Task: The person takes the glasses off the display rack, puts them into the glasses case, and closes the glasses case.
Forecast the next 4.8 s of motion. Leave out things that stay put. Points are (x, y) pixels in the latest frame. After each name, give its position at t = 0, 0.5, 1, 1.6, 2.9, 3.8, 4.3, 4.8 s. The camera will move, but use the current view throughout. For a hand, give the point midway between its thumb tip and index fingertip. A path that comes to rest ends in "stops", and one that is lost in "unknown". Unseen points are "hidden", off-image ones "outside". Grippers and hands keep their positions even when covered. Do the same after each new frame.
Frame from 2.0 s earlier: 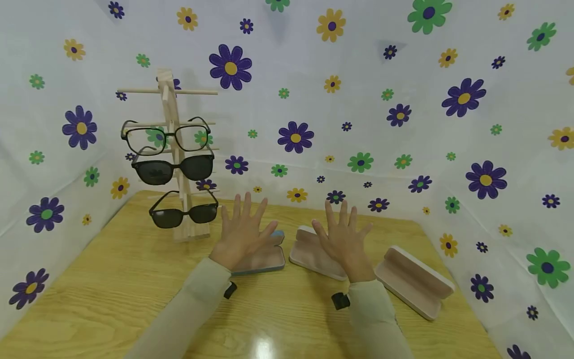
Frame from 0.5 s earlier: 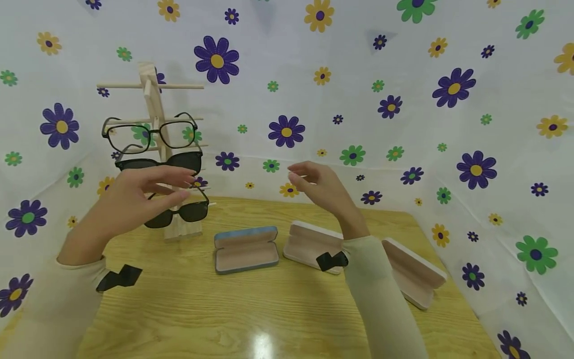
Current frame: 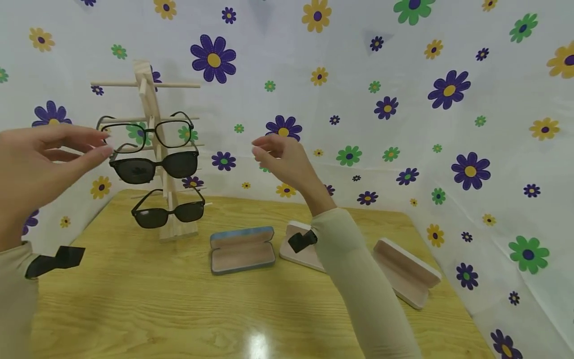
black-framed clear eyeglasses: (147, 133) (147, 133) (148, 132) (152, 127) (238, 181) (268, 224) (274, 235) (272, 237)
left hand: (117, 144) (103, 124) (109, 124) (108, 119) (200, 178) (236, 204) (246, 214) (244, 217)
right hand: (256, 150) (208, 131) (190, 128) (203, 122) (278, 162) (302, 205) (306, 218) (302, 221)

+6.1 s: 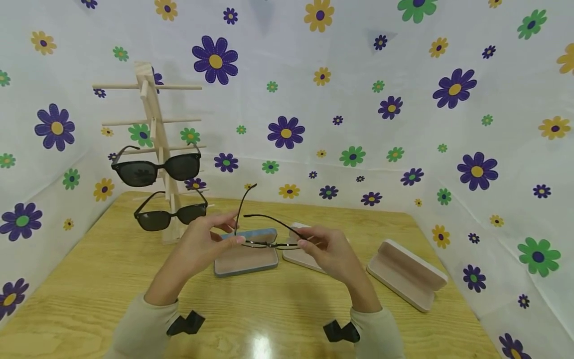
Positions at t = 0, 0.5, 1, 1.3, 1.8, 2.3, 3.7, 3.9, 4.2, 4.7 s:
black-framed clear eyeglasses: (271, 244) (270, 245) (270, 245) (270, 245) (269, 244) (267, 244) (267, 247) (264, 247) (259, 248) (252, 251)
left hand: (246, 223) (246, 223) (247, 227) (250, 229) (251, 233) (250, 235) (247, 238) (244, 238) (240, 241) (235, 242)
right hand: (298, 235) (296, 237) (295, 237) (296, 236) (295, 235) (294, 235) (293, 235) (291, 236) (287, 237) (279, 239)

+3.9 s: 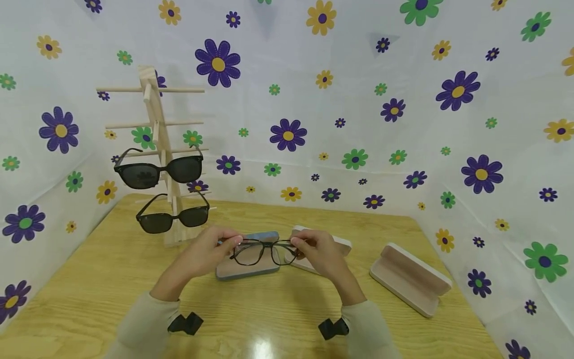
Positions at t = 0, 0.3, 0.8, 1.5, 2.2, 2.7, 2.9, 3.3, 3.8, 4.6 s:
black-framed clear eyeglasses: (265, 250) (260, 250) (253, 254) (249, 257) (248, 259) stops
left hand: (246, 241) (242, 244) (236, 244) (230, 251) (227, 254) (227, 254) (227, 254) (227, 255) (227, 256) (221, 256)
right hand: (293, 239) (289, 240) (281, 242) (276, 243) (275, 247) stops

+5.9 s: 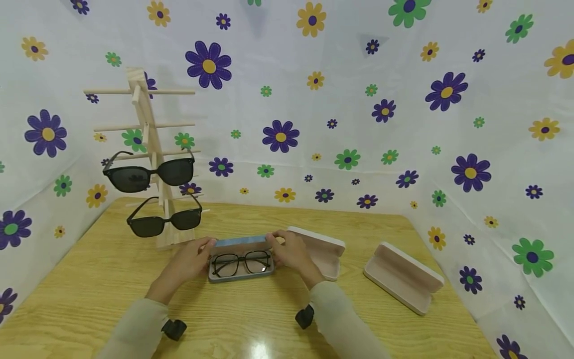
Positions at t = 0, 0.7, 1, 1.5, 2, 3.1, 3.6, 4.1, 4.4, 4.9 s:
left hand: (219, 236) (221, 242) (222, 245) (222, 248) (222, 252) (222, 256) (222, 259) (217, 263) stops
right hand: (269, 234) (269, 240) (269, 243) (270, 246) (269, 248) (269, 252) (270, 254) stops

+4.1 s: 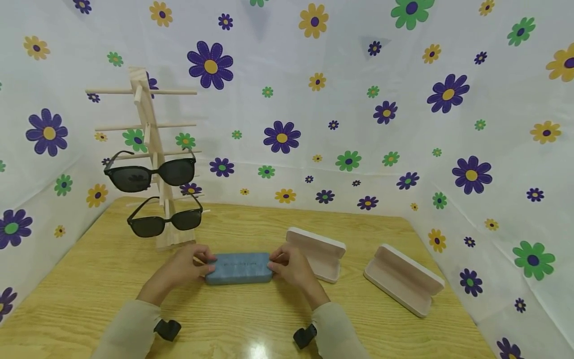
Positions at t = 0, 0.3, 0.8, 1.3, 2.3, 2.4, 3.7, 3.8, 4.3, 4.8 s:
black sunglasses: (153, 174) (153, 174) (153, 174) (153, 174) (153, 174) (153, 174) (153, 174) (153, 174) (151, 176) (163, 183)
left hand: (218, 264) (219, 264) (218, 264) (220, 261) (177, 233) (160, 228) (117, 169) (119, 168) (110, 166) (121, 178)
right hand: (272, 260) (271, 259) (269, 259) (269, 259) (262, 217) (257, 210) (197, 167) (196, 167) (196, 167) (209, 171)

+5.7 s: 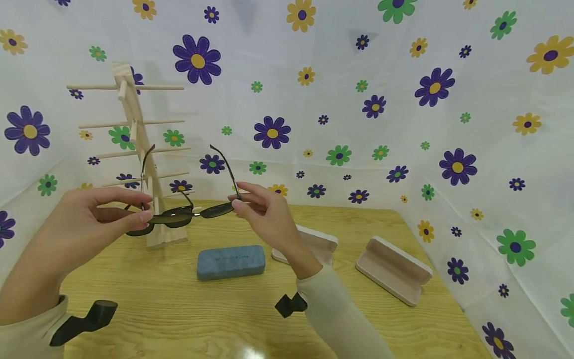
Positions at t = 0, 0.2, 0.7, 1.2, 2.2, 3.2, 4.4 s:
black sunglasses: (196, 213) (208, 219) (231, 228) (243, 234) (261, 252) (257, 255) (257, 256)
left hand: (159, 207) (173, 211) (202, 213) (216, 214) (234, 231) (230, 235) (231, 237)
right hand: (238, 193) (249, 198) (269, 211) (279, 217) (292, 234) (287, 239) (281, 250)

